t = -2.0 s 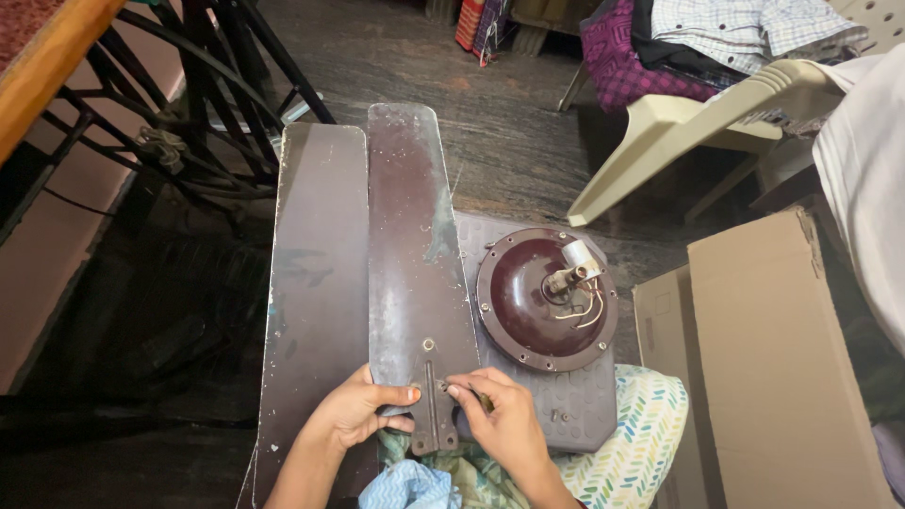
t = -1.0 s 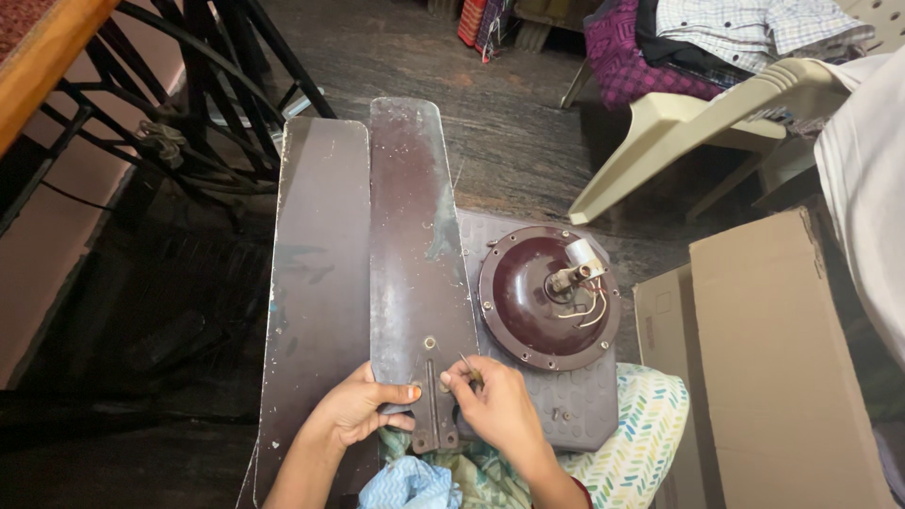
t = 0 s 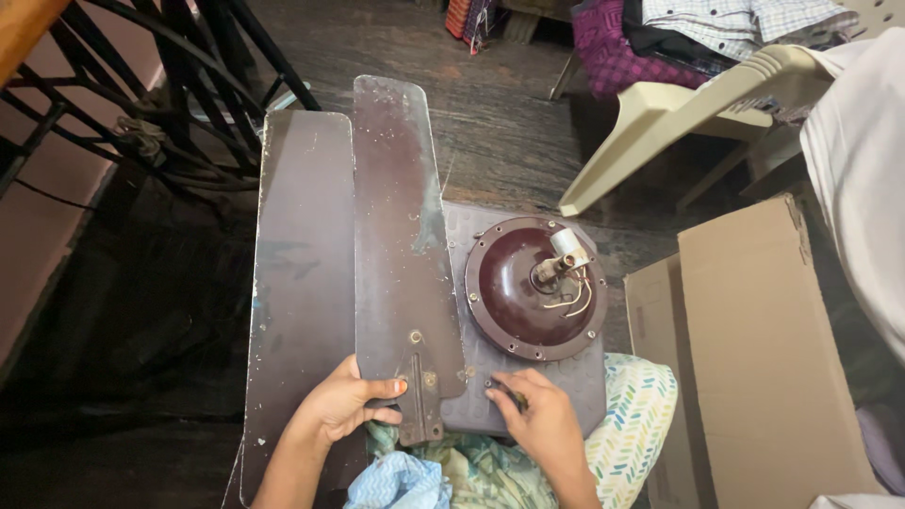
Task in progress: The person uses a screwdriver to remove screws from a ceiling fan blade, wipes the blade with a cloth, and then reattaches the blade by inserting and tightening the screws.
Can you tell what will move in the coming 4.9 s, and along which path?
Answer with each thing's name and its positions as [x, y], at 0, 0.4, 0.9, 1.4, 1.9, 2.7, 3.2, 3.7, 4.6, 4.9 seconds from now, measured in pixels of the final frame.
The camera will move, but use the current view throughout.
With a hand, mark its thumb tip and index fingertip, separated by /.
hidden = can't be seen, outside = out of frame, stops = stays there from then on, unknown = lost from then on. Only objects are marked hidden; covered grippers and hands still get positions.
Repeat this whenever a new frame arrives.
yellow-handled screwdriver: [512, 396] [505, 395] [461, 380] [462, 388] [454, 393] stops
right hand: [492, 395]/[496, 376] [483, 389]/[485, 380] [438, 381]/[438, 372] [438, 386]/[432, 369] [439, 393]/[430, 375] [432, 385]/[439, 336] [431, 391]/[432, 338] [436, 395]/[431, 341] [438, 394]/[431, 343] [433, 389]/[435, 344]

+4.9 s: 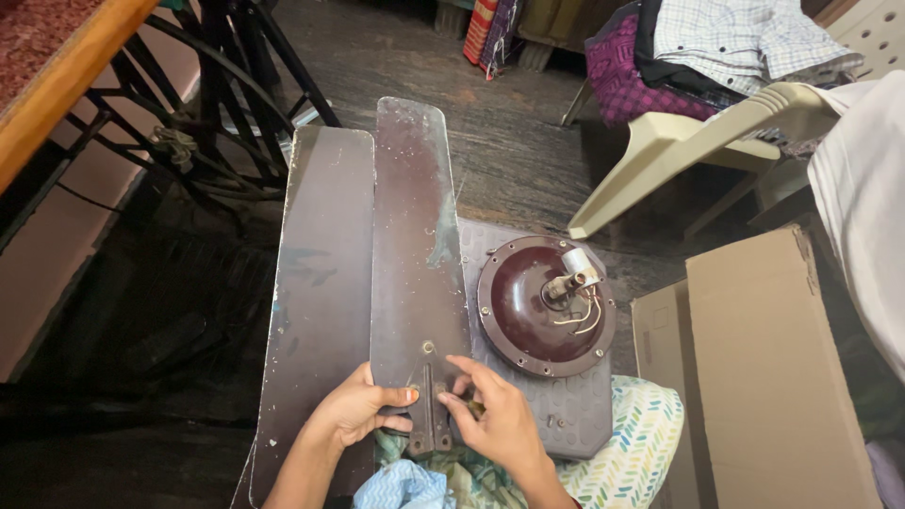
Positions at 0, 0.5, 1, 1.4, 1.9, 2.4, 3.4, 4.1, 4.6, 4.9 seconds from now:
yellow-handled screwdriver: [468, 406] [465, 410] [464, 409] [463, 408] [465, 407] [465, 408] [447, 401] [460, 398] [447, 406] [443, 396]
right hand: [448, 400]/[452, 355] [456, 405]/[447, 357] [449, 402]/[444, 358] [456, 403]/[444, 357] [455, 400]/[445, 355] [453, 400]/[445, 357] [439, 399]/[449, 368] [448, 396]/[444, 373] [456, 408]/[442, 373] [440, 402]/[447, 380]

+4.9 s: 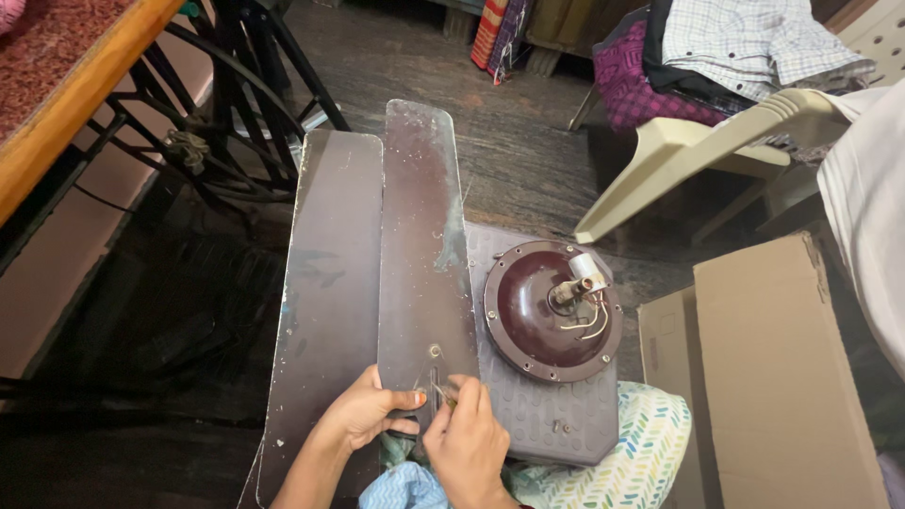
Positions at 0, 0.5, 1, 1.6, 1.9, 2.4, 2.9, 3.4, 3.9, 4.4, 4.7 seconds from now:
yellow-handled screwdriver: [448, 399] [472, 408] [454, 407] [442, 397] [467, 398] [470, 405] [448, 388] [478, 395] [455, 392] [452, 387] [542, 406]
right hand: [445, 405]/[453, 382] [461, 403]/[456, 381] [459, 409]/[453, 378] [444, 402]/[454, 387] [455, 394]/[465, 388] [455, 397]/[458, 383] [450, 400]/[457, 395] [465, 394]/[470, 374] [452, 398]/[453, 383] [447, 394]/[455, 379] [521, 392]/[523, 382]

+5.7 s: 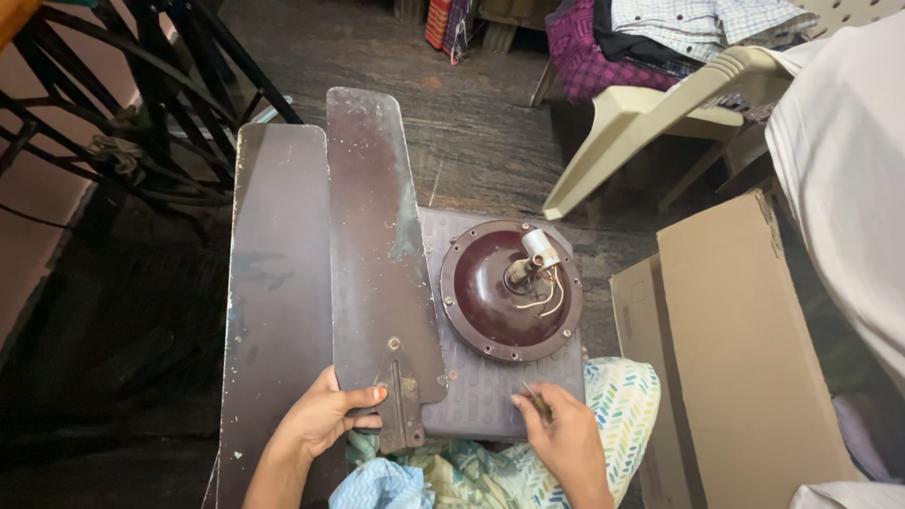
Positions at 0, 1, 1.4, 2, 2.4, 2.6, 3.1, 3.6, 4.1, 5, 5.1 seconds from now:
maroon fan blade with bracket: [379, 259] [371, 262] [373, 261] [371, 258] [371, 261] [371, 263] [372, 260] [370, 260] [370, 262] [350, 208] [345, 201]
yellow-handled screwdriver: [540, 406] [441, 450] [429, 458] [430, 455] [431, 456] [430, 459] [420, 461] [421, 460] [427, 460] [461, 424] [460, 424]
left hand: [380, 390]/[380, 372] [367, 372]/[383, 362] [373, 377]/[382, 366] [372, 380]/[381, 369] [373, 378]/[380, 362] [373, 378]/[378, 360] [371, 377]/[376, 357] [368, 378]/[373, 358] [377, 383]/[371, 357] [362, 378]/[364, 350] [360, 378]/[363, 351]
right hand: [519, 401]/[528, 391] [388, 457]/[389, 421] [386, 455]/[382, 424] [409, 462]/[386, 426] [415, 469]/[389, 427] [416, 469]/[390, 427] [403, 469]/[380, 428] [407, 473]/[381, 430] [388, 470]/[375, 437] [442, 409]/[426, 396] [439, 410]/[425, 396]

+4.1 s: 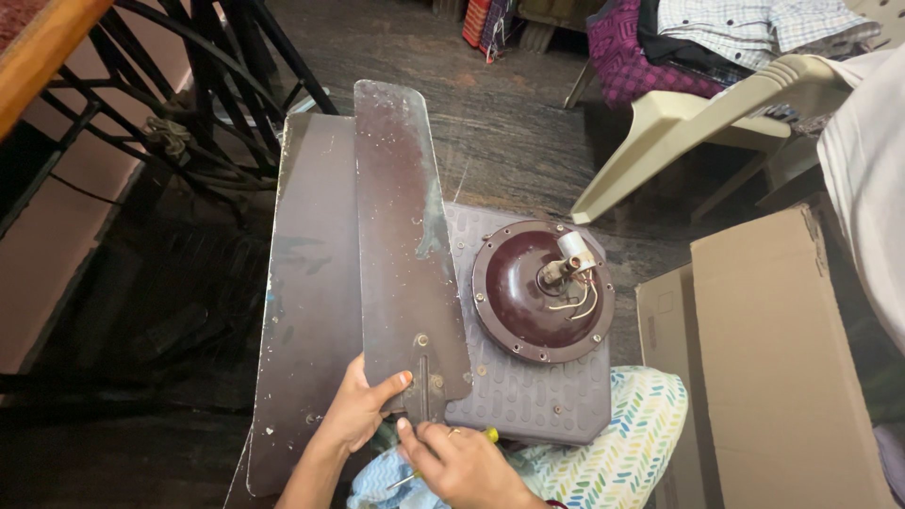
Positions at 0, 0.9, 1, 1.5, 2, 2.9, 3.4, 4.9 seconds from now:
maroon fan blade with bracket: [404, 254] [388, 201] [384, 194] [371, 200] [377, 217] [400, 238] [383, 223] [400, 206]
yellow-handled screwdriver: [452, 454] [489, 420] [488, 420] [461, 436] [460, 464] [515, 417] [565, 417] [499, 392]
left hand: [405, 374]/[399, 349] [392, 368]/[393, 341] [389, 368]/[393, 341] [400, 356]/[406, 336] [438, 384]/[435, 364] [464, 382]/[453, 339] [429, 373]/[424, 343] [439, 379]/[438, 362]
right hand: [413, 460]/[403, 426] [470, 404]/[455, 390] [467, 405]/[454, 390] [411, 424]/[429, 381] [452, 416]/[447, 398] [510, 379]/[508, 396] [545, 381]/[542, 364] [477, 387]/[473, 364]

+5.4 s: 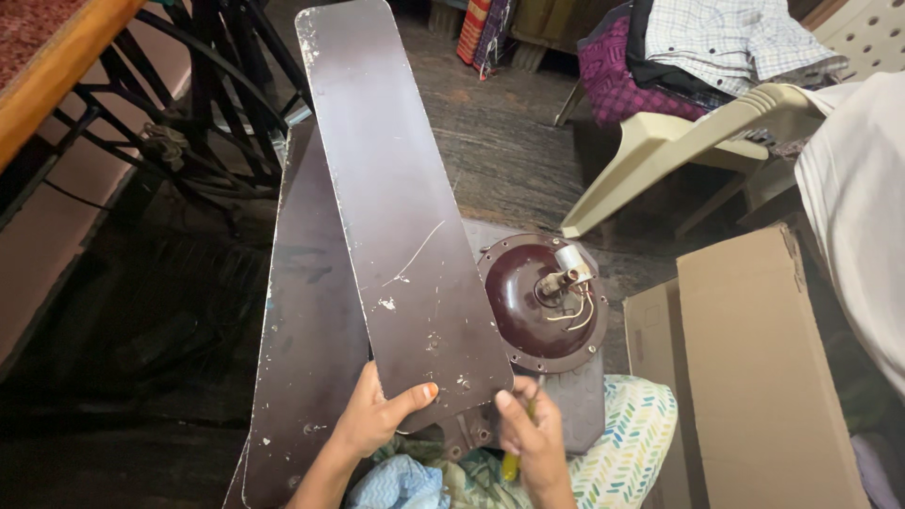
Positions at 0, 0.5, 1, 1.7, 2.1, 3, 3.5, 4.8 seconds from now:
maroon fan blade with bracket: [399, 223] [407, 226] [409, 240] [440, 246] [446, 249] [428, 255] [428, 263] [409, 267]
yellow-handled screwdriver: [519, 438] [498, 443] [490, 451] [517, 434] [517, 435] [473, 452] [436, 458] hidden
left hand: [431, 390]/[432, 369] [439, 396]/[440, 369] [437, 394]/[438, 369] [432, 385]/[384, 335] [464, 429]/[475, 395] [461, 402]/[470, 400] [428, 400]/[420, 415] [403, 402]/[411, 395]
right hand: [505, 397]/[502, 387] [479, 398]/[472, 392] [484, 401]/[473, 389] [484, 412]/[482, 396] [491, 407]/[488, 393] [465, 419]/[469, 422] [437, 423]/[443, 405] [423, 435]/[436, 412]

